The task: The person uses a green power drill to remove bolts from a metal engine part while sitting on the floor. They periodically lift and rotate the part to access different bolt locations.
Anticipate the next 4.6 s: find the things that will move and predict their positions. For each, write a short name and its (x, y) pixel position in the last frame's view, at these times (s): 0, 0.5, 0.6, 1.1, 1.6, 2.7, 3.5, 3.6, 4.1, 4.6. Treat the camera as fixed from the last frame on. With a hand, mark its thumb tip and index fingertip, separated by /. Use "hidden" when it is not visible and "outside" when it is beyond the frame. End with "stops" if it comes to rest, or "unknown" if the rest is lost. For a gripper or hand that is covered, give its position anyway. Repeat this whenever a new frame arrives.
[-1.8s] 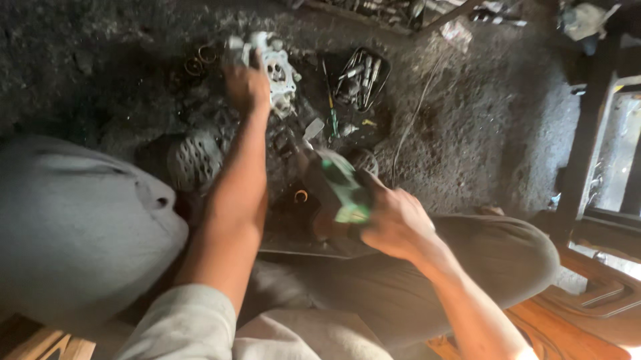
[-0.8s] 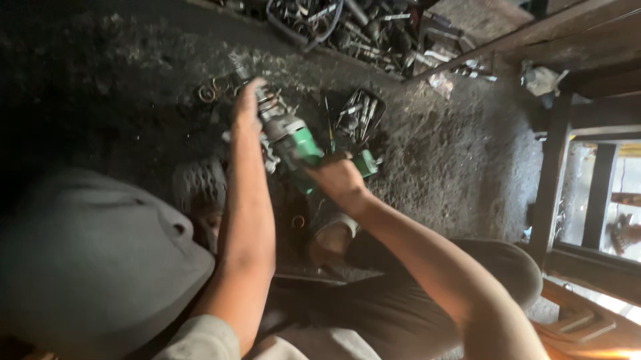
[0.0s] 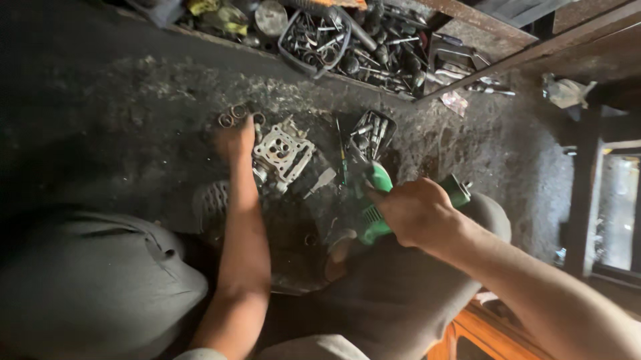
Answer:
green power drill: (377, 200) (403, 223) (406, 225) (406, 231) (399, 244) hidden hidden hidden (408, 239) (407, 218)
metal engine cylinder head: (282, 153) (282, 153) (289, 152) (312, 139) (591, 230) (640, 249) (569, 248) (543, 235) (606, 216) (360, 209)
left hand: (252, 115)/(231, 135) (270, 161)/(270, 159) (272, 156)/(274, 154) (296, 137)/(281, 136) (381, 210)/(376, 139) (377, 220)/(355, 136) (394, 240)/(373, 162) (399, 246)/(379, 168) (350, 207)/(336, 180) (274, 130)/(298, 102)
right hand: (407, 225)/(364, 180) (432, 245)/(400, 202) (436, 250)/(404, 207) (438, 252)/(407, 215) (422, 241)/(394, 206) (416, 237)/(395, 209) (424, 228)/(406, 205) (425, 233)/(407, 211) (421, 229)/(404, 210) (427, 243)/(401, 208)

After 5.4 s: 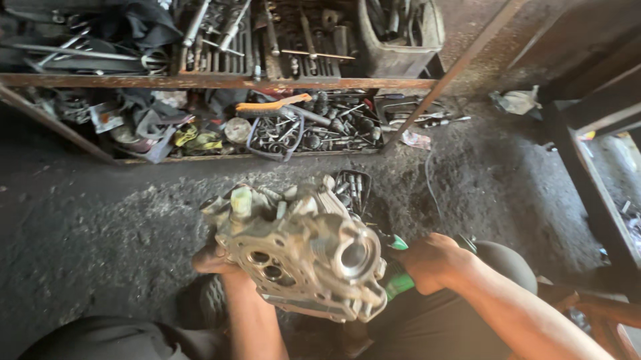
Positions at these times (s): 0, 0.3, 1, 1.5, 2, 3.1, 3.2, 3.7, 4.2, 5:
green power drill: (397, 264) (395, 267) (395, 267) (397, 267) (395, 269) (397, 271) (397, 270) (394, 268) (387, 275) (346, 265)
metal engine cylinder head: (301, 250) (303, 241) (300, 263) (292, 264) (287, 284) (322, 224) (320, 223) (293, 222) (280, 231) (287, 235)
left hand: (223, 224)/(242, 193) (226, 221)/(244, 191) (254, 212)/(271, 182) (257, 215)/(275, 186) (258, 224)/(276, 195) (314, 216)/(303, 203) (313, 212)/(300, 204) (281, 216)/(273, 209) (275, 236)/(275, 243) (290, 195)/(297, 206)
right hand: (426, 279)/(390, 253) (426, 279)/(387, 250) (426, 279)/(388, 251) (426, 277)/(391, 250) (429, 278)/(392, 251) (429, 281)/(390, 251) (428, 280)/(391, 252) (423, 282)/(387, 252) (424, 292)/(384, 265) (395, 286)/(353, 269)

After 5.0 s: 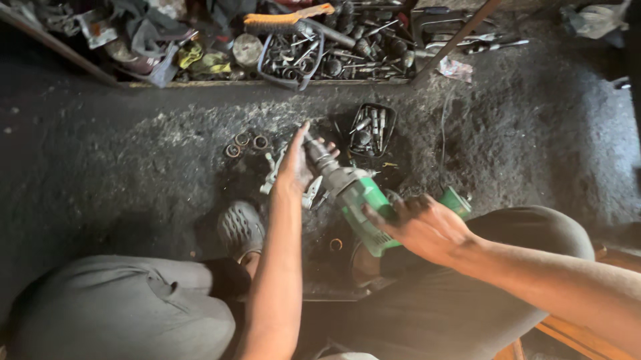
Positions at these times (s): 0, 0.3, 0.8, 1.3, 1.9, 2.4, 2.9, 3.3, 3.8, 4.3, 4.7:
green power drill: (361, 203) (356, 196) (355, 194) (363, 207) (394, 227) (393, 226) (395, 226) (396, 224) (388, 224) (385, 228) (384, 229)
pointed metal drill bit: (309, 138) (281, 117) (269, 103) (317, 132) (362, 158) (357, 128) (359, 125) (359, 125) hidden hidden hidden
round grinding stone bit: (363, 138) (363, 138) (363, 138) (363, 138) (363, 138) (363, 138) (363, 138) (364, 134) (362, 158) (353, 172) (353, 178)
left hand: (305, 127)/(313, 140) (297, 127)/(311, 124) (314, 131)/(309, 132) (329, 140)/(342, 154) (375, 158)/(371, 169) (354, 138)/(360, 129) (356, 153)/(362, 128) (370, 141)/(359, 127) (357, 146)/(361, 152) (365, 173)/(366, 173) (362, 179)/(363, 178)
right hand: (411, 227)/(367, 208) (405, 223)/(374, 196) (415, 226)/(382, 181) (414, 243)/(383, 199) (416, 275)/(395, 235) (414, 275)/(394, 240) (414, 272)/(395, 232) (421, 279)/(397, 244) (413, 267)/(398, 250) (417, 259)/(395, 227) (422, 264)/(393, 230)

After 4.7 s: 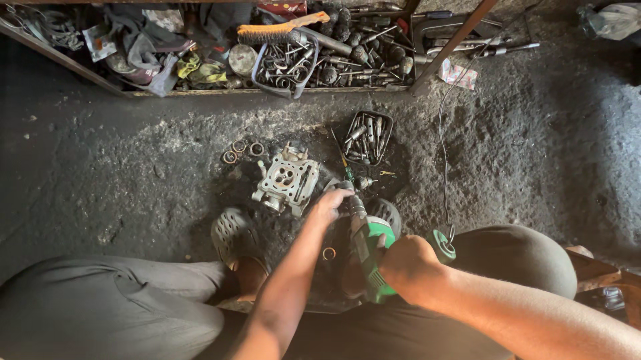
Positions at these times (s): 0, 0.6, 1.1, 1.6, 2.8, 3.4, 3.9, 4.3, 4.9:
green power drill: (373, 241) (373, 241) (371, 236) (365, 231) (394, 241) (371, 245) (348, 253) (350, 255) (343, 262)
round grinding stone bit: (346, 187) (354, 186) (352, 179) (338, 174) (394, 188) (343, 197) (271, 206) (277, 197) (274, 195)
left hand: (358, 188)/(359, 187) (356, 168)/(366, 180) (350, 169)/(364, 179) (359, 183)/(355, 190) (280, 208)/(251, 169) (322, 214)/(290, 208) (322, 210)/(331, 213) (328, 212)/(335, 215) (325, 218)/(331, 222)
right hand: (409, 279)/(382, 243) (409, 277)/(384, 235) (404, 278)/(395, 265) (404, 284)/(395, 270) (416, 284)/(405, 264) (412, 273)/(395, 249) (406, 275)/(367, 242) (400, 278)/(358, 243) (384, 287)/(345, 248)

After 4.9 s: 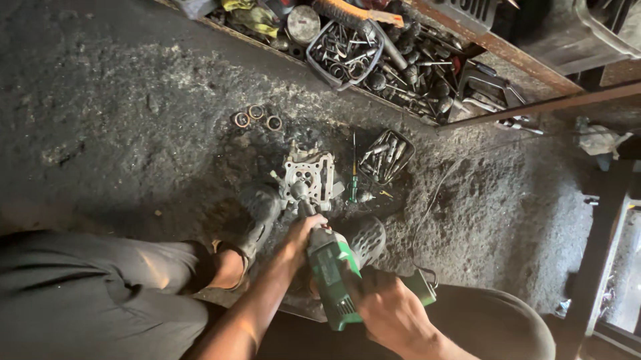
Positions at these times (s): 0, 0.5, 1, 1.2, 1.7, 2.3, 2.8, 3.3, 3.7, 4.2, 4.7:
green power drill: (334, 272) (334, 273) (332, 274) (330, 274) (337, 267) (326, 262) (329, 265) (325, 268) (330, 271) (342, 283) (345, 267)
round grinding stone bit: (298, 190) (296, 191) (302, 192) (301, 192) (302, 194) (301, 184) (303, 188) (301, 193) (304, 195) (310, 208) (315, 185)
left hand: (322, 219)/(324, 224) (319, 218)/(321, 221) (325, 222)/(326, 228) (322, 220)/(323, 226) (329, 206)/(327, 209) (325, 202)/(324, 205) (325, 208)/(325, 212) (323, 213)/(322, 219) (328, 220)/(324, 227) (330, 230)/(330, 237) (332, 214)/(330, 217)
right hand: (374, 312)/(352, 265) (376, 307)/(350, 265) (367, 309)/(349, 272) (361, 303)/(346, 271) (370, 301)/(350, 271) (357, 297)/(339, 258) (362, 305)/(346, 270) (359, 306)/(341, 269) (367, 315)/(347, 272) (382, 323)/(357, 286) (387, 309)/(363, 263)

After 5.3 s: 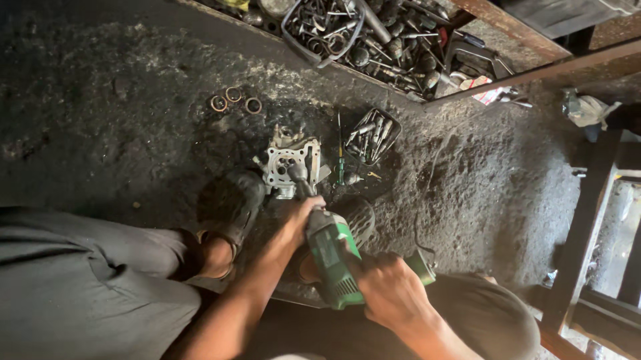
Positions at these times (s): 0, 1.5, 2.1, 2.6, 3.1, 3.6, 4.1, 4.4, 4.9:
green power drill: (334, 252) (322, 237) (333, 236) (336, 229) (320, 233) (320, 235) (309, 238) (315, 236) (306, 233)
round grinding stone bit: (296, 172) (283, 158) (293, 154) (285, 160) (273, 156) (292, 151) (287, 155) (292, 153) (279, 152)
left hand: (321, 201)/(318, 204) (309, 186)/(311, 190) (321, 184)/(323, 187) (325, 178)/(326, 176) (307, 178)/(309, 181) (317, 178)/(319, 185) (306, 182)/(309, 190) (314, 181)/(316, 189) (299, 179)/(303, 186)
right hand: (374, 293)/(344, 244) (356, 265)/(335, 231) (365, 277)/(344, 229) (380, 275)/(344, 219) (350, 276)/(330, 224) (326, 288)/(328, 227) (332, 286)/(323, 235) (344, 275)/(329, 234) (336, 275)/(320, 230)

